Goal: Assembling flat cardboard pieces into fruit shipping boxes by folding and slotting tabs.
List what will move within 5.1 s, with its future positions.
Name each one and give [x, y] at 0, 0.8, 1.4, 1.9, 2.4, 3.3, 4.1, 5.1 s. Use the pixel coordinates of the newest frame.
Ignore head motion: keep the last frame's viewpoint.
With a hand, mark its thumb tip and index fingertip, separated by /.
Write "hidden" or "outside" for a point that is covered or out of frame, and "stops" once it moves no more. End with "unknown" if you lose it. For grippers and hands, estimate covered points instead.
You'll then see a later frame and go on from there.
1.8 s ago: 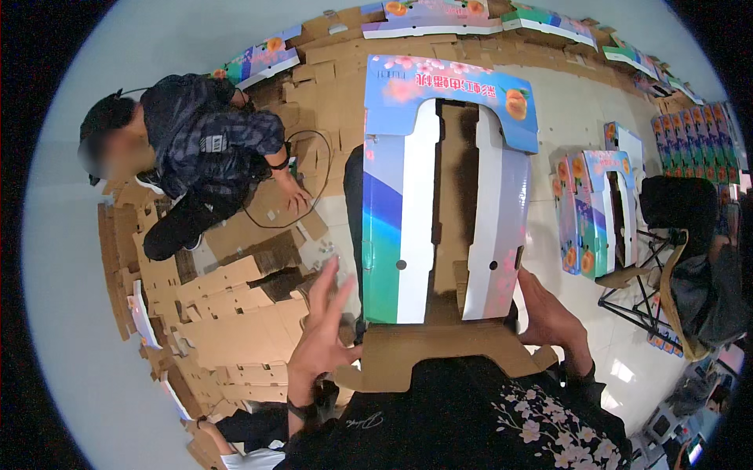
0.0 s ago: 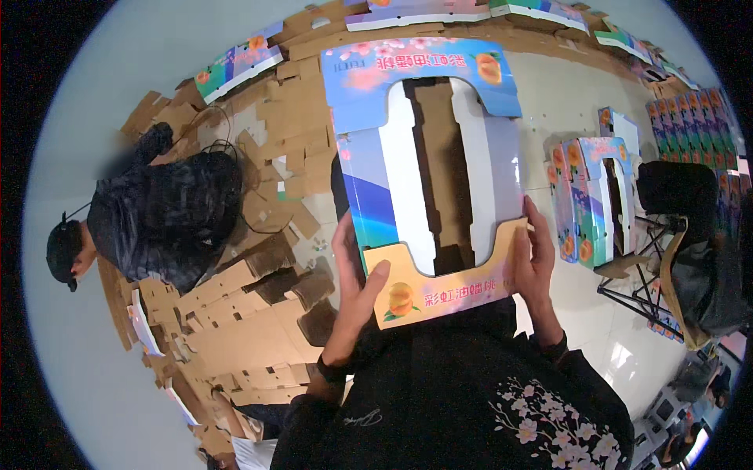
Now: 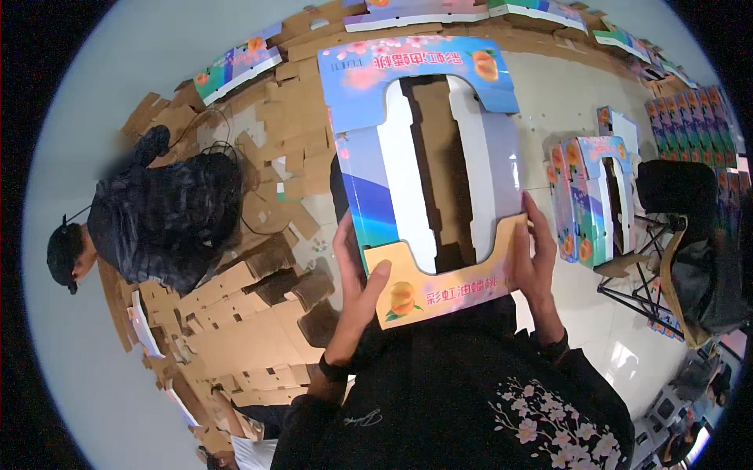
colorful peach shipping box: [426, 188] [618, 187] [624, 193] stops
colorful peach shipping box: [249, 345] [249, 345] [249, 345] [249, 345] [240, 342] [201, 334] outside [364, 228]
left hand: [386, 261]/[349, 215] [431, 236]/[434, 221] [303, 256]/[298, 246] [305, 301]/[285, 295] [292, 303]/[275, 299] [203, 427]/[188, 423] [480, 425]/[493, 408] [491, 401]/[516, 380]
right hand: [523, 226]/[525, 199] [610, 216]/[636, 195] [622, 212]/[631, 192] [519, 166]/[523, 138] [450, 178]/[448, 151] [434, 194]/[429, 166] [364, 259]/[333, 223] [474, 242]/[481, 220]

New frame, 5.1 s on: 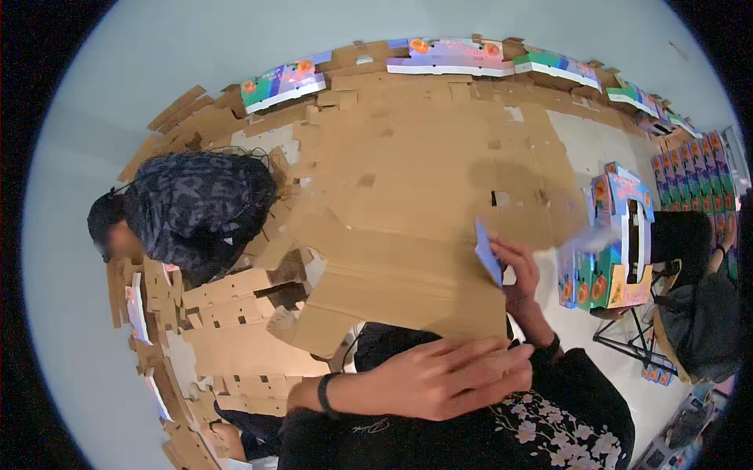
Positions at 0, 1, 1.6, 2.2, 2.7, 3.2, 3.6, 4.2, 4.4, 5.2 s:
colorful peach shipping box: [418, 211] [446, 204] [439, 204] [417, 203] [425, 199] [444, 201] [442, 204] [451, 181] [450, 180] [419, 185]
left hand: [492, 397]/[517, 372] [388, 285]/[383, 259] [390, 321]/[388, 288] [306, 286]/[296, 273] [344, 316]/[319, 256] [383, 327]/[408, 284] [381, 333]/[400, 284] [367, 273]/[364, 241] [369, 265]/[363, 237] [315, 204]/[282, 168]
right hand: [483, 268]/[491, 248] [504, 312]/[511, 298] [545, 310]/[567, 263] [506, 303]/[498, 261] [503, 297]/[488, 254] [502, 311]/[481, 287] [503, 328]/[490, 298] [522, 258]/[520, 232] [519, 255]/[518, 230] [513, 273]/[496, 208]

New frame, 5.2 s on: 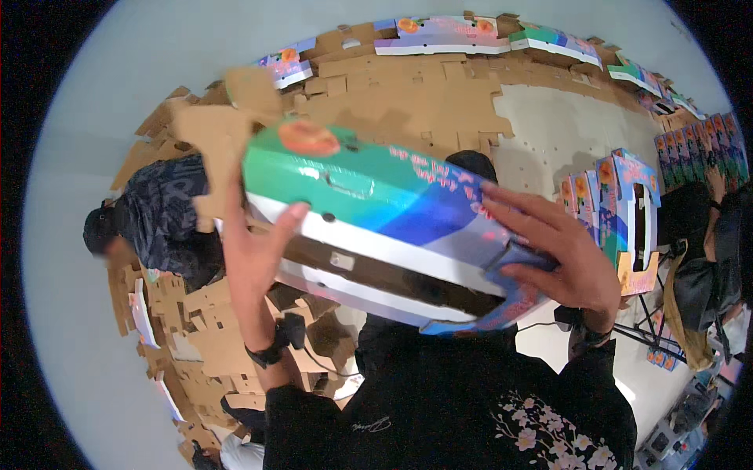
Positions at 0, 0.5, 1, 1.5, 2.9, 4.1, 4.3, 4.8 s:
colorful peach shipping box: [382, 229] [409, 261] [419, 112] [420, 170] [423, 148] [437, 196] [437, 194] [438, 189]
left hand: [297, 210]/[261, 172] [321, 214]/[333, 194] [273, 167]/[303, 127] [380, 242]/[373, 220] [377, 217]/[354, 203] [374, 282]/[345, 238] [375, 280]/[357, 238] [370, 251]/[349, 219]
right hand: [515, 275]/[496, 207] [534, 220]/[530, 172] [476, 203]/[501, 136] [514, 224]/[535, 187] [487, 221]/[503, 189] [515, 285]/[532, 240] [523, 270]/[535, 233] [523, 247]/[526, 219]

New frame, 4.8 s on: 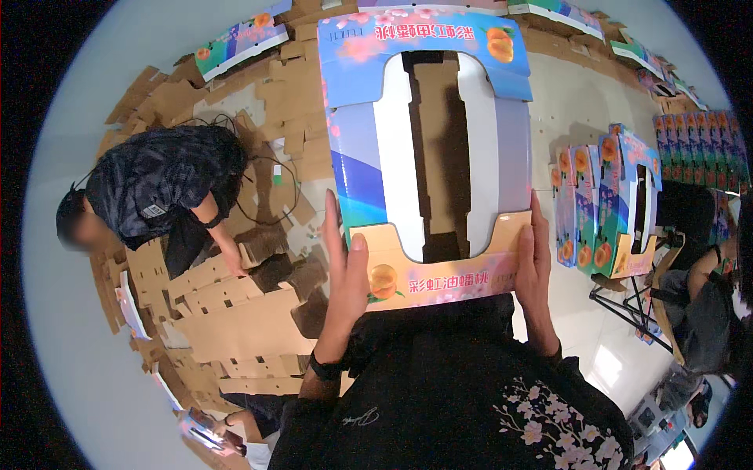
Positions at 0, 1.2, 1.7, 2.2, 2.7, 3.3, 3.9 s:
colorful peach shipping box: [433, 162] [653, 205] [645, 205] stops
bundle of flat cardboard blanks: [241, 330] [241, 330] [241, 330] [233, 335] [235, 338] [226, 366] [258, 373]
left hand: [356, 235]/[331, 197] [304, 251]/[303, 248] [303, 311]/[317, 307] [287, 326]/[298, 320] [314, 326]/[284, 323] [289, 415]/[278, 406] [331, 456]/[319, 443]
right hand: [527, 229]/[530, 197] [651, 226]/[668, 211] [644, 199]/[666, 189] [535, 182]/[547, 153] [527, 189]/[537, 162] [341, 173]/[326, 154] [270, 308]/[251, 321]

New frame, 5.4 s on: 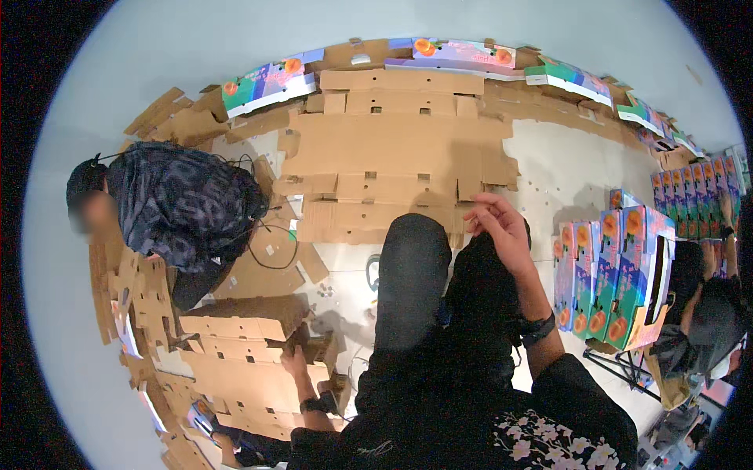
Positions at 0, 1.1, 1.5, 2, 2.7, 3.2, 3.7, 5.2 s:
bundle of flat cardboard blanks: [241, 382] [241, 382] [244, 383] [246, 385] [274, 406] [305, 375] [401, 188] [369, 157]
left hand: [296, 343]/[292, 344] [328, 374]/[316, 369] [317, 379]/[308, 372] [322, 375]/[294, 371] outside/[330, 465] outside [188, 290]/[211, 267] [315, 363]/[311, 358]
right hand: [480, 210]/[472, 198] [448, 224]/[442, 213] [441, 224]/[434, 212] [432, 223]/[426, 212] [277, 355]/[271, 358] [333, 312]/[330, 310] [552, 245]/[529, 225] [457, 252]/[450, 247]

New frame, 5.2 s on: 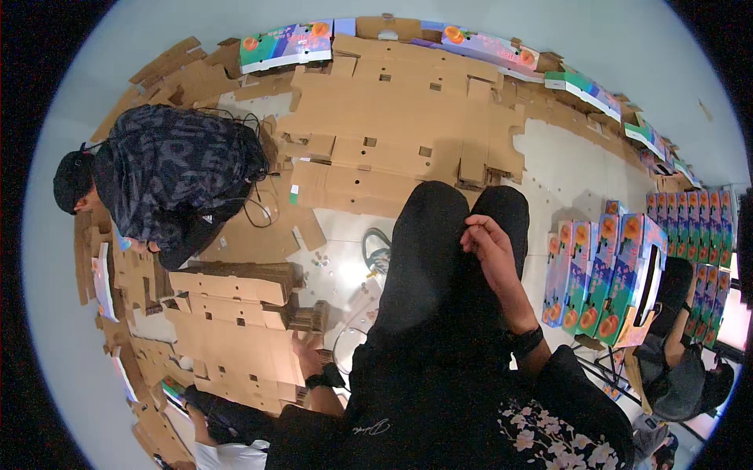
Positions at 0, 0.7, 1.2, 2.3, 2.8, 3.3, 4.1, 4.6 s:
bundle of flat cardboard blanks: [235, 350] [235, 350] [234, 346] [256, 378] [289, 368] [439, 260] [393, 110] [393, 110]
left hand: [301, 336]/[296, 330] [316, 338]/[308, 334] [306, 344]/[289, 343] [300, 464]/[304, 446] outside/[317, 458] [369, 469]/[398, 442] [307, 251]/[312, 248] [296, 199]/[301, 207]
right hand: [473, 227]/[466, 221] [474, 228]/[467, 222] [468, 230]/[464, 223] [256, 298]/[268, 299] [273, 302]/[267, 305] [606, 186]/[575, 173] [441, 233]/[420, 229] [509, 192]/[509, 197]

